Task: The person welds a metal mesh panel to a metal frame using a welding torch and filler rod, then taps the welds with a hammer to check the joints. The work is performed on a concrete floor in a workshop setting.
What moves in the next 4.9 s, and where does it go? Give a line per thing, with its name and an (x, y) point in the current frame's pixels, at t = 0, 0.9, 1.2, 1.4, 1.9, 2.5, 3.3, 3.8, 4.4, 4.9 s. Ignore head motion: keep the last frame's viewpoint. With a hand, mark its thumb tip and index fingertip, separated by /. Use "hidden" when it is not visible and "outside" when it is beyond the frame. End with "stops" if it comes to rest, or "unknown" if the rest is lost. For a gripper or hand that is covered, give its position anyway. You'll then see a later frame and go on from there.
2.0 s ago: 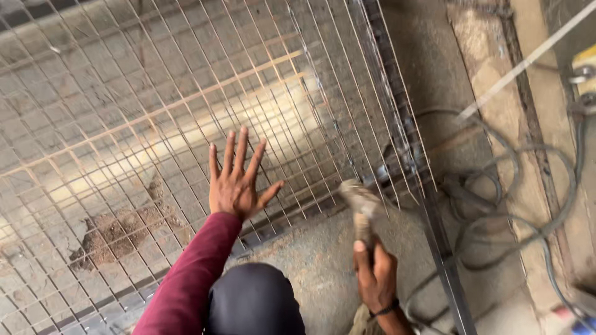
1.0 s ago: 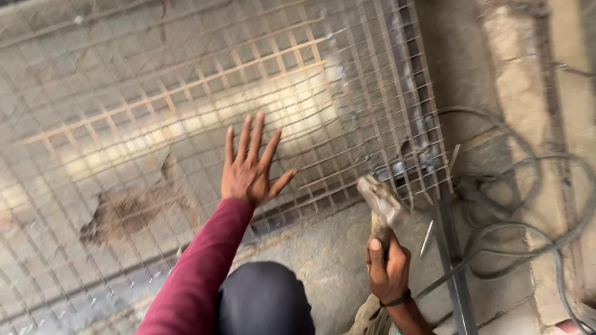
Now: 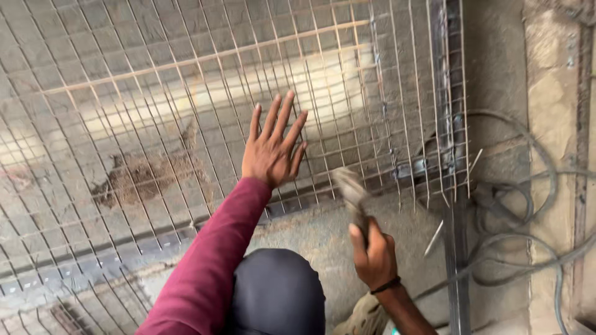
hammer with wooden handle: (355, 207) (373, 218) (401, 214) (407, 203) (396, 232) (344, 222) (362, 179) (380, 166) (420, 183) (395, 182)
black welding electrode holder with cable: (498, 206) (498, 206) (498, 206) (498, 206) (498, 206) (498, 206) (498, 206) (498, 206) (496, 208) (478, 205)
left hand: (306, 149)/(306, 114) (306, 149)/(305, 118) (307, 145)/(305, 113) (310, 143)/(308, 111) (311, 143)/(310, 111) (337, 158)/(311, 141) (375, 195)/(352, 177) (394, 183)/(367, 182) (438, 202)/(408, 185) (412, 197)/(378, 201)
right hand: (356, 232)/(362, 234) (365, 239)/(367, 246) (384, 227)/(379, 238) (399, 227)/(391, 239) (394, 255)/(382, 270) (340, 242)/(358, 235) (287, 267)/(303, 243) outside/(388, 311) (487, 223)/(509, 211) (469, 212)/(484, 199)

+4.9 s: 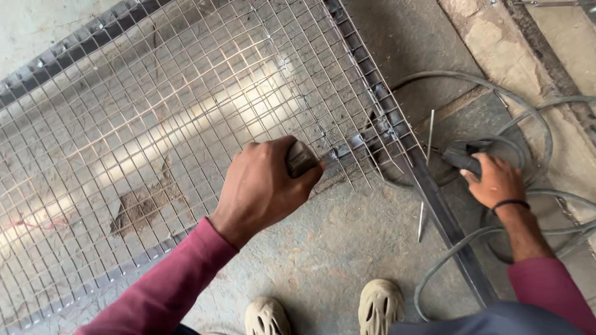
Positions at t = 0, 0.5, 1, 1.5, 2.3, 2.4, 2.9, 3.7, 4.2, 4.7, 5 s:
hammer with wooden handle: (301, 159) (294, 156) (298, 155) (305, 165) (307, 149) (291, 153) (307, 167) (308, 173) (294, 151) (291, 149) (275, 102)
black welding electrode holder with cable: (468, 163) (465, 165) (495, 169) (501, 173) (542, 184) (550, 179) (455, 210) (411, 210) (412, 198) (503, 135) (514, 127)
left hand: (318, 167)/(294, 179) (303, 166)/(288, 175) (302, 166)/(289, 175) (307, 172)/(296, 175) (320, 154)/(315, 158) (300, 165)/(290, 174) (314, 176)/(304, 178) (315, 179)/(306, 184) (311, 165)/(299, 178) (304, 161)/(298, 168) (303, 111)/(297, 118)
right hand: (464, 173)/(477, 156) (466, 182)/(480, 169) (483, 179)/(499, 173) (499, 189)/(513, 174) (506, 202)/(521, 191) (518, 205)/(535, 195) (448, 219)/(461, 200) (407, 214)/(408, 197) (409, 209)/(413, 190) (489, 149)/(510, 128) (509, 146)/(525, 114)

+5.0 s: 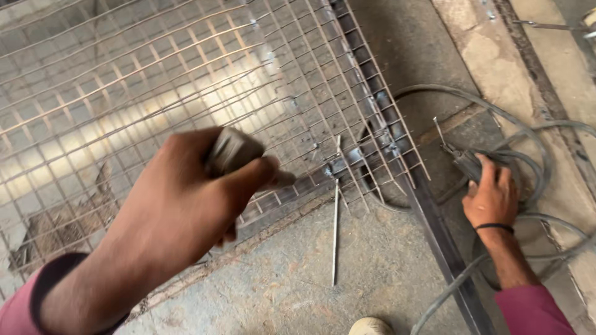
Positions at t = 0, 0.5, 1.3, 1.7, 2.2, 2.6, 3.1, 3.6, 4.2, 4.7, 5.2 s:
hammer with wooden handle: (237, 156) (314, 176) (316, 151) (343, 146) (356, 125) (375, 99) (325, 172) (331, 186) (318, 194) (328, 191) (324, 187)
black welding electrode holder with cable: (472, 167) (388, 88) stops
left hand: (270, 167)/(263, 173) (327, 133)/(348, 158) (224, 170)/(190, 106) (213, 175)/(194, 108) (204, 178)/(196, 118) (220, 164)/(203, 122) (238, 165)/(208, 146) (248, 171)/(220, 153) stops
right hand: (470, 184)/(481, 155) (355, 238)/(381, 167) (329, 185)/(339, 184) (341, 189)/(350, 183) (351, 176)/(356, 175) (402, 155)/(418, 164) (331, 201)/(346, 212) (331, 205)/(334, 224) (340, 213)/(328, 232) (334, 219)/(311, 246) (334, 213)/(319, 242)

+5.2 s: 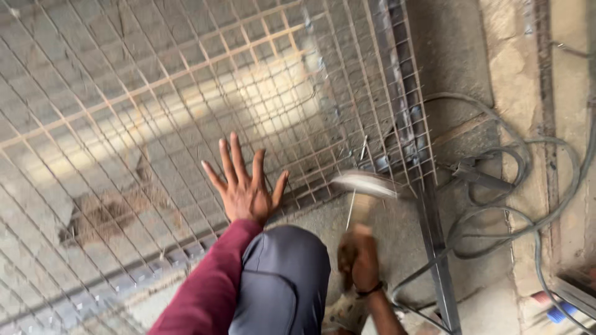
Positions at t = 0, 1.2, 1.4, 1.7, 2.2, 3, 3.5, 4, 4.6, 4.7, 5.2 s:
hammer with wooden handle: (361, 205) (340, 226) (386, 204) (400, 205) (369, 205) (382, 218) (330, 213) (318, 223) (387, 238) (386, 234) (385, 228)
left hand: (285, 176)/(260, 154) (275, 172)/(260, 153) (274, 174)/(261, 154) (276, 173)/(263, 153) (275, 173)/(261, 154) (276, 170)/(262, 150) (270, 168)/(256, 146) (269, 162)/(257, 140) (273, 152)/(244, 122) (306, 174)/(282, 130) (384, 239)/(378, 223)
right hand: (370, 236)/(349, 254) (359, 243)/(345, 270) (391, 232)/(367, 249) (397, 233)/(371, 243) (386, 230)/(367, 249) (373, 243)/(358, 259) (346, 235)/(341, 259) (336, 245)/(333, 270) (365, 230)/(362, 250) (364, 228)/(361, 242) (387, 216)/(393, 187)

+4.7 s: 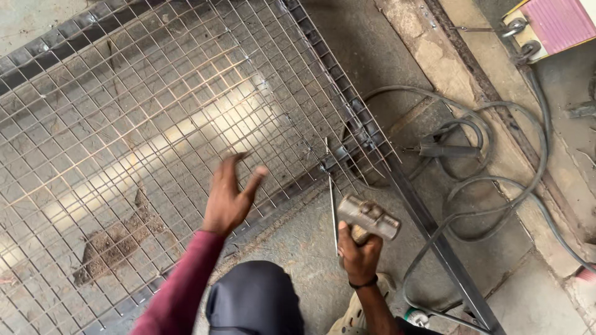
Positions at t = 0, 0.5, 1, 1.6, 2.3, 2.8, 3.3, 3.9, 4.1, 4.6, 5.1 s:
hammer with wooden handle: (363, 226) (318, 195) (312, 183) (318, 196) (288, 184) (305, 183) (310, 192) (315, 187) stops
black welding electrode holder with cable: (447, 150) (447, 150) (447, 150) (447, 150) (430, 162) (453, 165) (407, 210) (375, 240) (366, 244) (347, 235) (346, 234)
left hand: (269, 178)/(253, 154) (321, 204)/(311, 192) (313, 187)/(300, 181) (319, 199)/(307, 195) (300, 191)/(285, 190) (310, 198)/(305, 198) (316, 213)/(312, 203) (327, 213)/(320, 202) stops
right hand: (341, 224)/(343, 238) (348, 204)/(351, 180) (397, 181)/(396, 174) (418, 147)/(413, 137) (440, 177)/(445, 162) (439, 173)/(450, 168) (413, 224)/(410, 205) (375, 253)/(371, 232) (366, 254)/(357, 242) (345, 254)/(337, 230) (340, 253)/(338, 224)

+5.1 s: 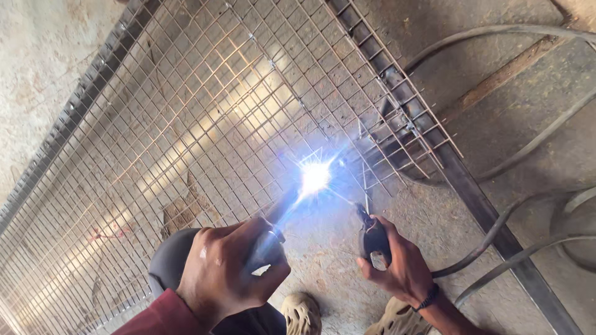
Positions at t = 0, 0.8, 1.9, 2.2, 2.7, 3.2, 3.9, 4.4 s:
right hand: (362, 259)/(379, 217) (363, 258)/(372, 221) (363, 257)/(372, 225) (367, 251)/(366, 234) (362, 257)/(369, 230) (360, 255)/(373, 220) (359, 258)/(368, 225) (362, 262)/(371, 235)

